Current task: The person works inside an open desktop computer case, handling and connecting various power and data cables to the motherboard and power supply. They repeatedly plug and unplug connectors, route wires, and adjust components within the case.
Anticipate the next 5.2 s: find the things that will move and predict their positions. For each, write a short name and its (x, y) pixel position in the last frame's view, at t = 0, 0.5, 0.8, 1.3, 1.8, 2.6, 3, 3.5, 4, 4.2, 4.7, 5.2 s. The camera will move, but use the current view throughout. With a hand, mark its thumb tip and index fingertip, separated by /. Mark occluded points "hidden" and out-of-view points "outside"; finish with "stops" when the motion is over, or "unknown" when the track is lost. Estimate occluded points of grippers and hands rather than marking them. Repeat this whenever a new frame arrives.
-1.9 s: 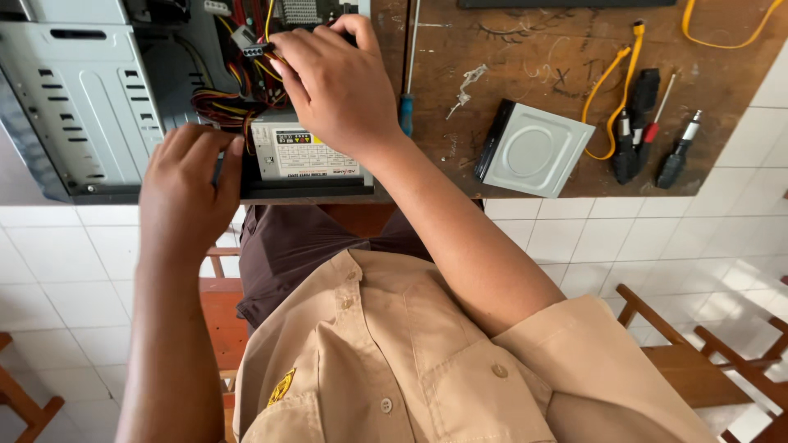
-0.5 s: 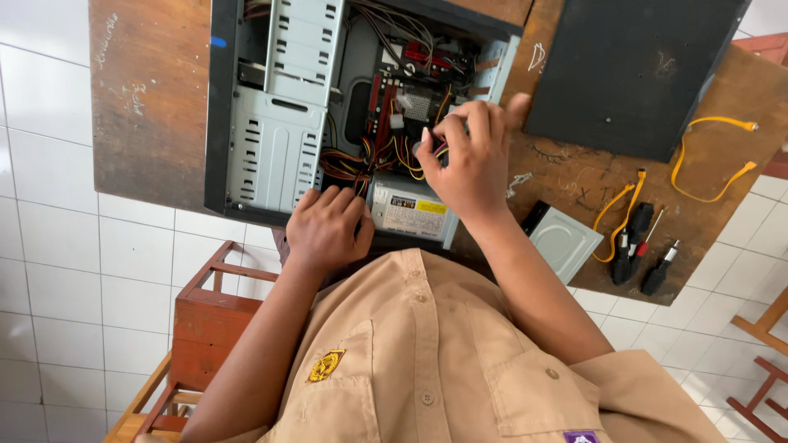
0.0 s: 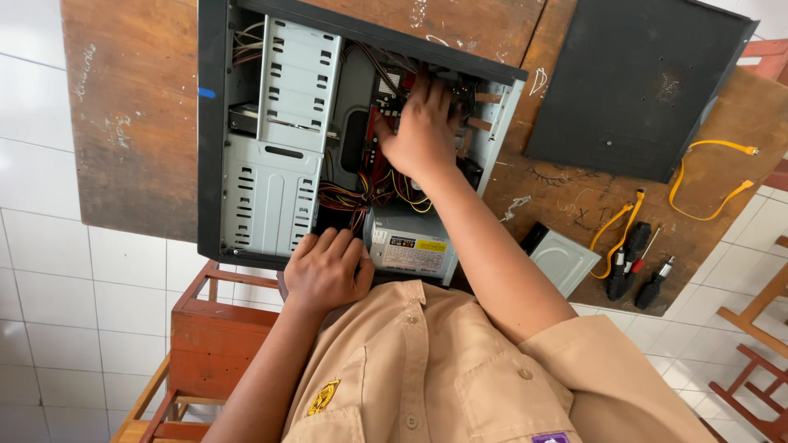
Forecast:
bundle of thin white and colored front-panel wires: (383, 69) (383, 69) (383, 69) (383, 69) (383, 69) (401, 88) (413, 94) (417, 105) (412, 120) (406, 118) (415, 125) (419, 120)
gray cable with colored leads and small black connectors: hidden hidden hidden hidden hidden hidden (412, 162) (418, 180) (408, 193) (396, 198) (392, 206) (385, 192)
left hand: (362, 249)/(351, 260) (359, 248)/(353, 260) (358, 248)/(352, 261) (362, 248)/(353, 260) (359, 244)/(348, 257) (356, 248)/(347, 258) (355, 249)/(346, 262) (355, 254)/(345, 261) (398, 250)/(370, 212) (410, 215)/(402, 220) (382, 208)/(408, 205) (375, 190)/(406, 198)
right hand: (371, 118)/(424, 76) (348, 167)/(379, 113) (345, 171)/(376, 117) (368, 164)/(396, 108) (430, 129)/(436, 92) (400, 103)/(394, 107) (410, 104)/(404, 110) (418, 112)/(407, 120) (417, 132)/(406, 135) (414, 137)/(403, 138) (423, 159)/(405, 132) (426, 152)/(410, 128)

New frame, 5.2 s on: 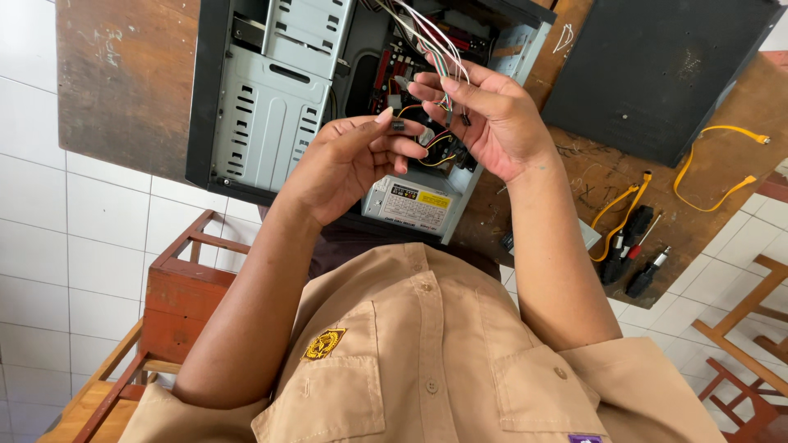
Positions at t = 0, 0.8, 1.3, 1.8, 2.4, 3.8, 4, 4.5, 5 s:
bundle of thin white and colored front-panel wires: (441, 52) (437, 32) (455, 8) (391, 56) stops
gray cable with colored leads and small black connectors: (399, 122) (394, 111) (343, 110) (320, 151) (317, 149) (303, 141) (313, 144) (356, 127) (369, 116)
left hand: (389, 116)/(420, 132) (387, 114)/(412, 121) (332, 119)/(342, 137) (312, 164)/(319, 172) (312, 161)/(320, 171) (291, 147)/(313, 164) (303, 148)/(329, 164) (332, 137)/(358, 159) (340, 124)/(364, 149)
right hand: (446, 85)/(429, 61) (444, 69)/(434, 51) (464, 31)/(461, 31) (368, 73)/(405, 61) (392, 58)/(463, 45) (372, 115)/(368, 101) (346, 138)/(354, 85) (395, 110)/(387, 110) (400, 107)/(397, 115)

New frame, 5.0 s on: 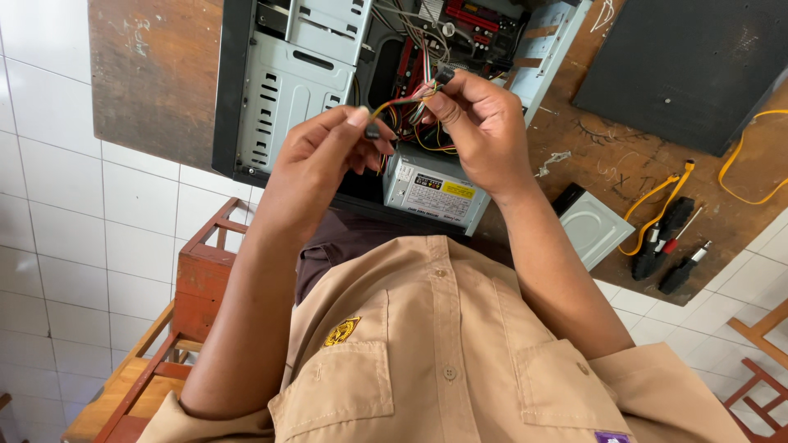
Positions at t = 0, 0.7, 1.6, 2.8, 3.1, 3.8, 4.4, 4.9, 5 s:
gray cable with colored leads and small black connectors: (394, 105) (460, 109) (407, 49) (465, 28) (482, 56) (449, 39) outside (386, 8) (387, 11)
left hand: (364, 114)/(389, 139) (455, 84)/(457, 74) (423, 53)/(416, 56) (482, 21)/(471, 27) (480, 53)/(470, 55) (462, 44)/(468, 27) outside (385, 3)/(380, 6) (386, 4)/(385, 9)
right hand: (426, 95)/(423, 103) (429, 123)/(432, 115) (418, 109)/(433, 94) (400, 102)/(426, 50) (395, 119)/(398, 112) (393, 108)/(397, 81) (379, 89)/(421, 30) (399, 59)/(459, 19) (410, 64)/(461, 34)

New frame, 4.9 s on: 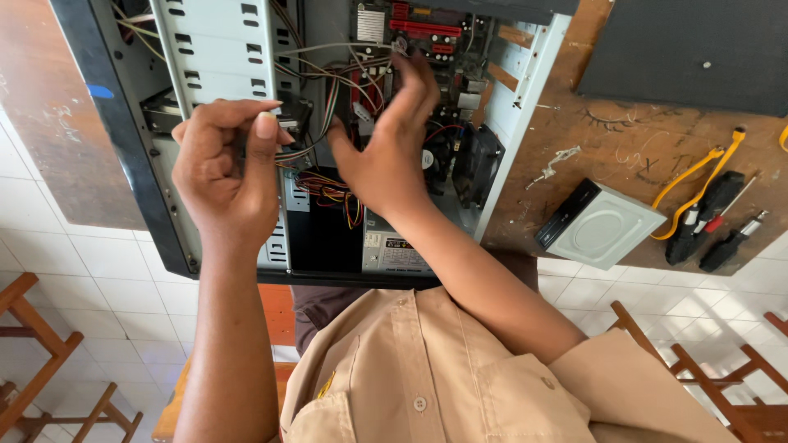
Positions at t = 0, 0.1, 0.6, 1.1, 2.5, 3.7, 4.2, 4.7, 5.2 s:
gray cable with colored leads and small black connectors: (276, 116) (279, 117) (282, 113) (280, 116) (284, 132) (402, 100) (412, 87) (422, 86) (422, 89)
left hand: (269, 117)/(270, 110) (272, 115)/(278, 110) (275, 111)/(283, 111) (279, 115)/(287, 113) (293, 131)/(285, 126) (406, 94)/(408, 98) (422, 87)/(418, 89) (433, 86)/(432, 91) (436, 91)/(434, 90)
right hand: (332, 120)/(393, 59) (346, 125)/(403, 71) (353, 113)/(413, 52) (323, 82)/(383, 11) (503, 241)/(479, 241) (550, 131)/(564, 99) (554, 128)/(563, 101) (673, 167)/(625, 123) (673, 169)/(606, 148)

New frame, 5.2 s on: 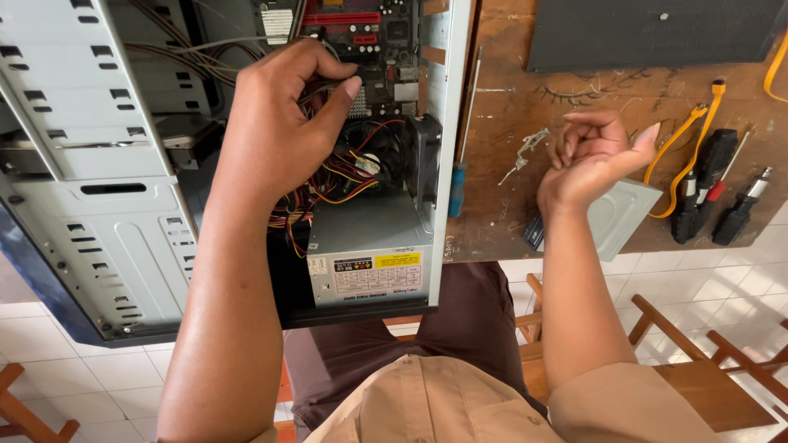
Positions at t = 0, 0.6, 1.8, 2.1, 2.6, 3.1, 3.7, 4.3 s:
gray cable with colored leads and small black connectors: (335, 84) (340, 87) (373, 78) (379, 67) (383, 66) (380, 73) hidden hidden
left hand: (352, 82)/(349, 82) (354, 84)/(352, 84) (366, 85)/(372, 81) (370, 73)/(378, 72) (379, 70)/(383, 72) (367, 78)/(355, 86) (353, 103)/(358, 96) (365, 89)/(366, 89)
right hand: (653, 132)/(573, 124) (652, 117)/(583, 117) (558, 107)/(610, 140) (560, 106)/(619, 130) stops

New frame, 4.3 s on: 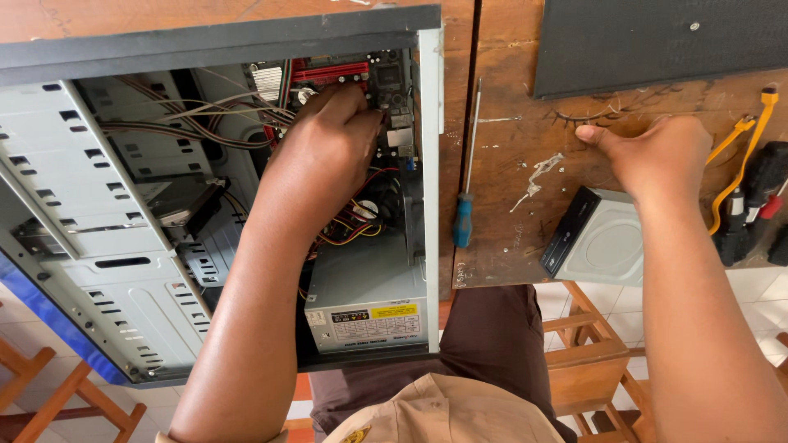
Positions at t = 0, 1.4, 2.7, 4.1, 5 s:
left hand: (359, 138)/(358, 139) (381, 130)/(384, 123) (371, 113)/(351, 144) (366, 139)/(379, 128) (362, 149)/(384, 128)
right hand: (577, 127)/(650, 158) (577, 125)/(651, 157) (577, 125)/(648, 157) (573, 128)/(648, 160) (575, 131)/(636, 169)

